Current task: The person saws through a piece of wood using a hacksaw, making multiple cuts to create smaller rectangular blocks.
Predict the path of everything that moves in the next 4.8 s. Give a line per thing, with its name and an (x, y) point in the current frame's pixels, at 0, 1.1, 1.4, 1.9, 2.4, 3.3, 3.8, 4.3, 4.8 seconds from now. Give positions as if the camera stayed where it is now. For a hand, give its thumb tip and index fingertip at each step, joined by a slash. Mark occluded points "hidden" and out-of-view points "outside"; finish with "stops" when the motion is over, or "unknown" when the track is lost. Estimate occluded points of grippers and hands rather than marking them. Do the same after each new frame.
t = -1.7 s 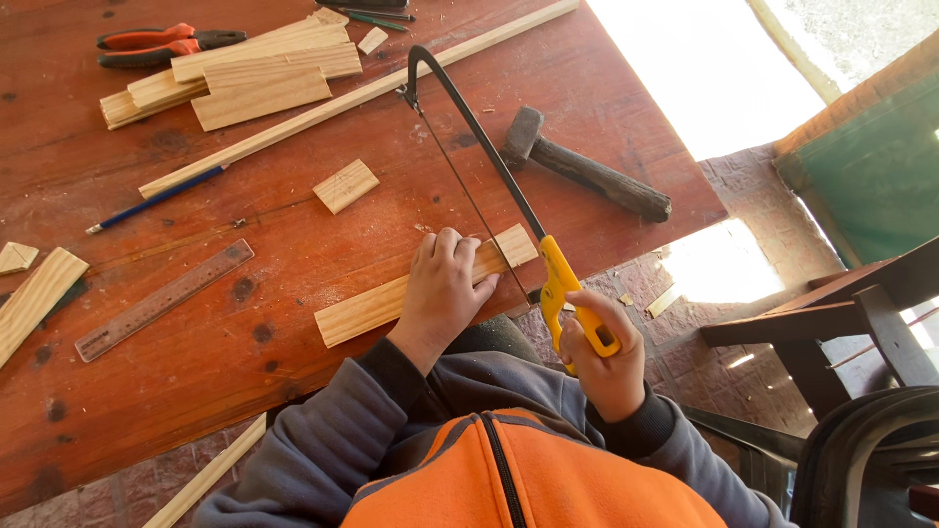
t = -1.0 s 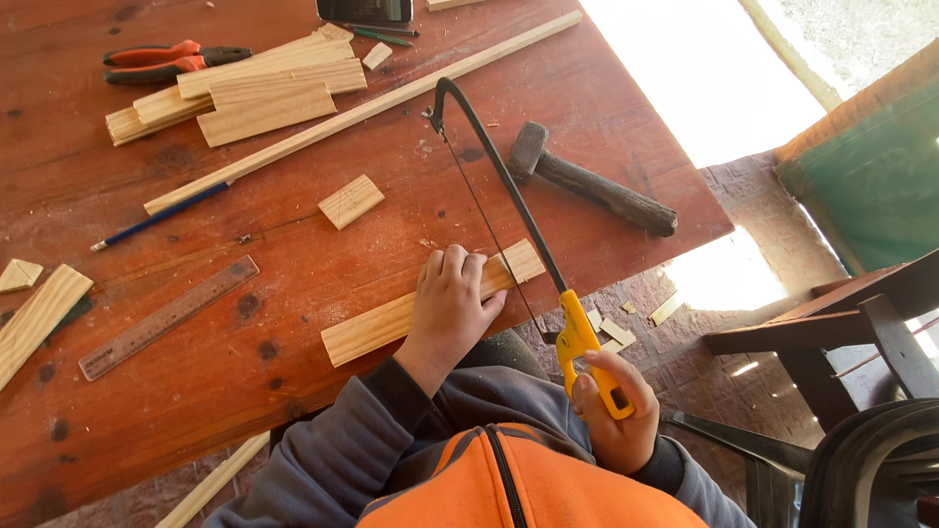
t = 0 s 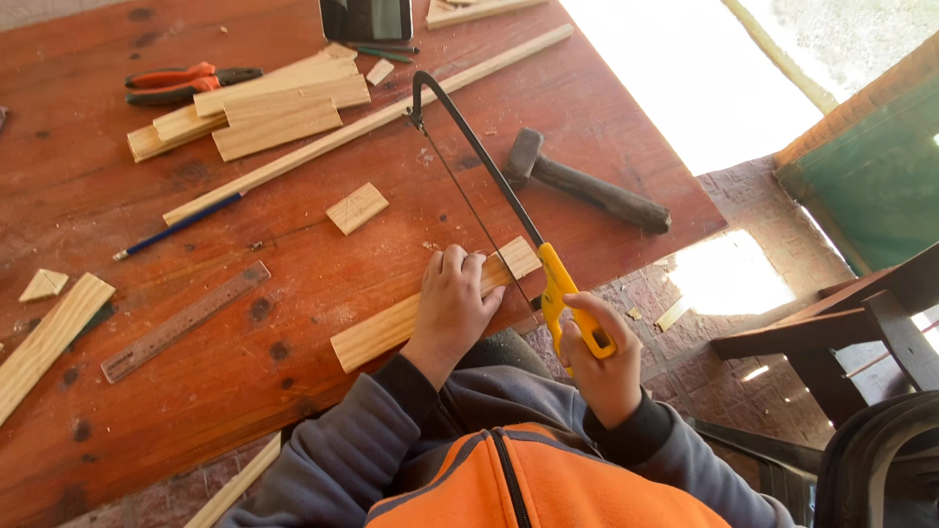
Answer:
hacksaw with yellow handle: (525, 220) (565, 173) (522, 220) (496, 256) (491, 250) (459, 279) (462, 277) (459, 260) (454, 260)
pine plank with cut marks: (428, 307) (378, 273) (359, 332) (372, 340) (354, 340) (365, 337) stops
left hand: (501, 291)/(480, 259) (447, 263)/(434, 231) (434, 336)/(427, 292) (444, 347)/(438, 307) (432, 331)/(401, 306) (443, 315)/(402, 297) stops
right hand: (571, 330)/(572, 297) (595, 330)/(605, 309) (587, 364)/(600, 328) (585, 391)/(591, 348) (577, 386)/(578, 339) (539, 395)/(537, 353) (549, 396)/(546, 355) (541, 367)/(540, 332) (535, 370)/(532, 331)

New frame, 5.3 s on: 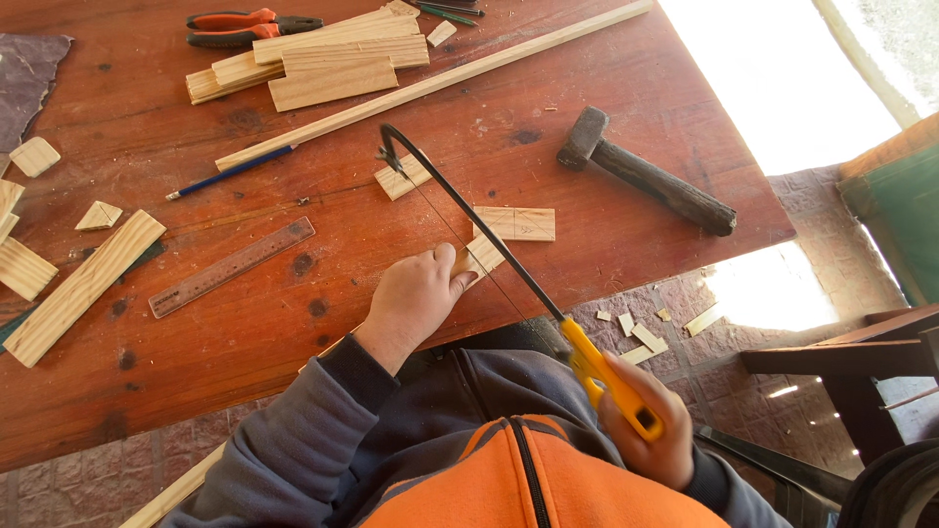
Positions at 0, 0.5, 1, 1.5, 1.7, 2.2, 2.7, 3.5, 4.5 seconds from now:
hacksaw with yellow handle: (531, 282) (480, 207) (510, 254) (532, 266) (526, 262) (477, 199) (475, 198) (485, 236) (468, 224)
pine plank with cut marks: (411, 305) (409, 303) (406, 306) (407, 303) (407, 305) (411, 311) (407, 311) (401, 301) (390, 296)
left hand: (469, 278)/(443, 272) (465, 262)/(444, 266) (463, 262)/(443, 268) (461, 253)/(443, 268) (462, 258)/(442, 269) (472, 263)/(453, 272) (472, 263)/(450, 275) (455, 245)/(439, 264) (444, 248)/(426, 273)
right hand: (604, 398)/(605, 360) (551, 333)/(552, 283) (584, 366)/(584, 319) (604, 379)/(603, 335) (599, 372)/(597, 330) (539, 324)/(542, 274) (517, 345)/(525, 260) (536, 365)/(535, 301) (532, 357)/(528, 288)

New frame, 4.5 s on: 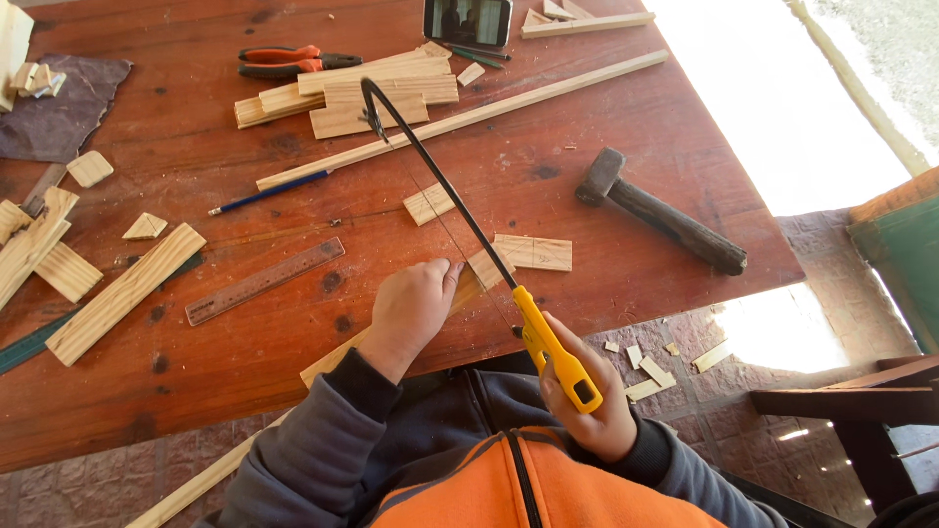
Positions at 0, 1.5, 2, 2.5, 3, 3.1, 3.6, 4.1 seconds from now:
hacksaw with yellow handle: (490, 251) (486, 247) (476, 260) (491, 242) (467, 271) (466, 255) (473, 258) (461, 265)
pine plank with cut marks: (409, 315) (392, 320) (375, 319) (401, 333) (370, 306) (391, 318) (370, 300) (376, 321)
left hand: (463, 272)/(444, 295) (451, 270)/(428, 294) (434, 264)/(413, 292) (459, 279)/(438, 299) (433, 255)/(415, 279) (444, 264)/(423, 288) (432, 250)/(411, 275) (436, 266)/(415, 286)
right hand: (546, 381)/(544, 315) (537, 386)/(539, 318) (534, 390)/(534, 324) (540, 383)/(545, 316) (535, 403)/(532, 332) (535, 409)/(528, 332) (536, 392)/(537, 330) (531, 396)/(531, 337)

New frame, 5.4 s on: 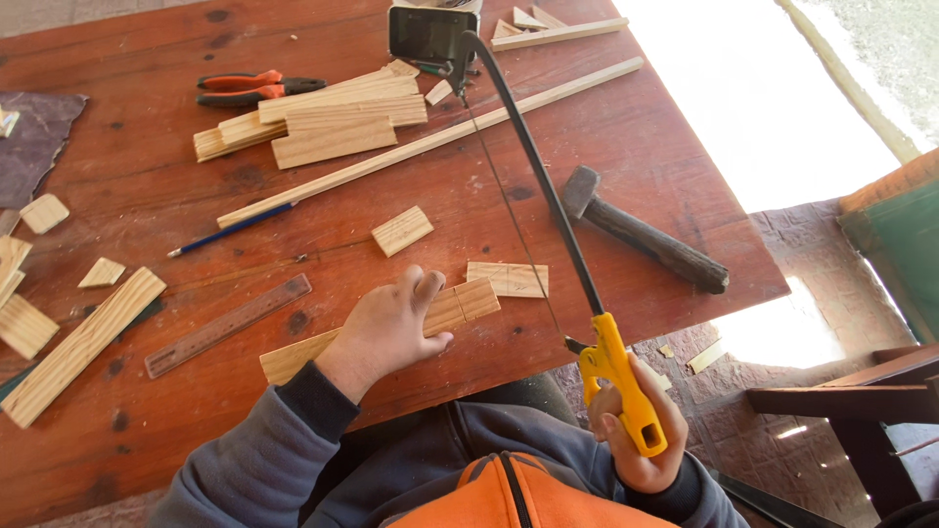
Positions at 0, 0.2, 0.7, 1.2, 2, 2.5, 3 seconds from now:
hacksaw with yellow handle: (572, 249) (678, 205) (811, 154) (796, 158) (715, 180) (490, 219) (375, 274)
pine plank with cut marks: (381, 331) (447, 286) (573, 256) (534, 169) (597, 190) stops
small sledge hammer: (641, 235) (641, 235) (638, 230) (590, 140) (567, 121) stops
left hand: (452, 341)/(435, 287) (505, 314)/(504, 268) (607, 296)/(621, 260) (571, 202)/(575, 170) (560, 151)/(567, 135) (259, 223)/(269, 213) (255, 331)/(252, 317)
right hand: (609, 419)/(637, 357) (666, 401)/(707, 343) (733, 367)/(788, 317) (725, 365)/(771, 316) (675, 367)/(691, 330) (570, 335)/(539, 332) (541, 308)/(510, 301)

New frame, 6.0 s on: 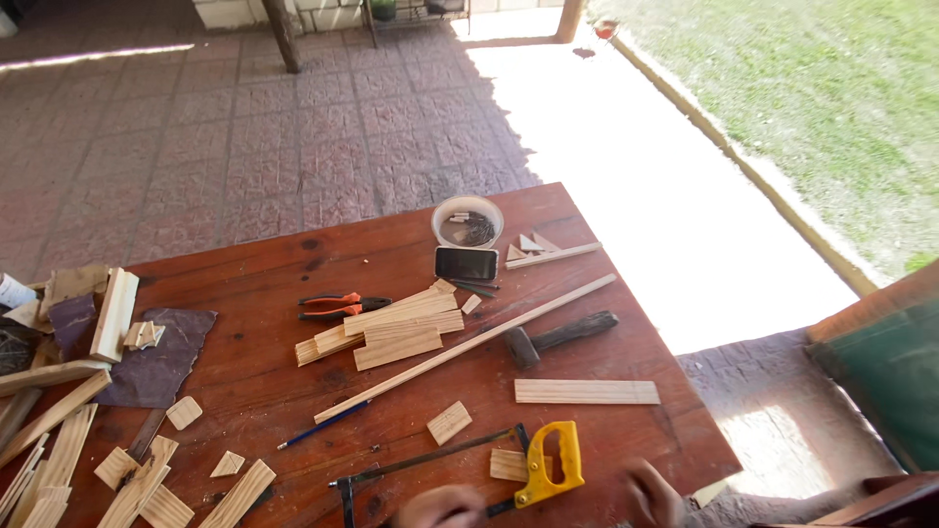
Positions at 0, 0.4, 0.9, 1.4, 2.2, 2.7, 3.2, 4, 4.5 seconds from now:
hacksaw with yellow handle: (462, 481) (462, 481) (462, 481) (462, 481) (452, 441) (585, 377) (744, 337) (782, 293) (760, 297)
pine plank with cut marks: (587, 392) (587, 392) (587, 392) (587, 392) (587, 392) (587, 392) (587, 392) (626, 344) (627, 344)
left hand: (516, 518)/(511, 521) outside/(596, 523) (368, 276)/(372, 279) (332, 347)/(351, 339) (413, 436)/(408, 433) (507, 365)/(489, 355) (576, 300)/(571, 293) (653, 352)/(646, 329) (656, 347)/(652, 322)
right hand: (610, 461)/(615, 479) (607, 276)/(601, 284) (436, 387)/(432, 375) outside (545, 428)/(537, 420) (658, 428)/(650, 425) (821, 417)/(845, 422) (813, 373)/(822, 389) (799, 372)/(808, 389)

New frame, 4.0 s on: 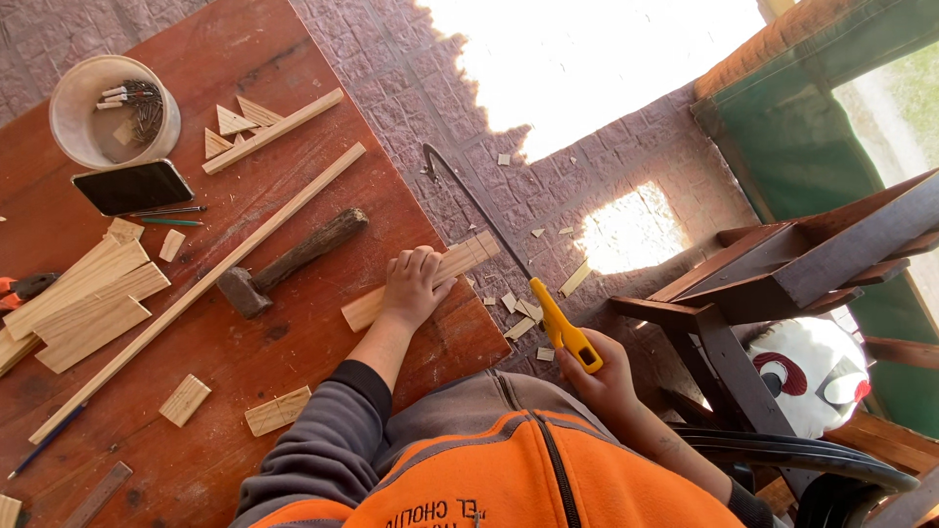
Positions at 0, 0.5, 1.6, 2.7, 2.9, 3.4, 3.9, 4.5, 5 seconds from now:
hacksaw with yellow handle: (518, 264) (501, 263) (492, 236) (462, 222) (520, 284) (503, 256) (457, 206) (475, 236) (455, 207)
right hand: (555, 351)/(562, 367) (544, 347)/(551, 365) (540, 308)/(537, 321) (506, 296)/(502, 286) (570, 365)/(579, 379) (542, 337)/(541, 332) (495, 292)/(494, 285) (519, 311)/(522, 312) (502, 288)/(501, 289)

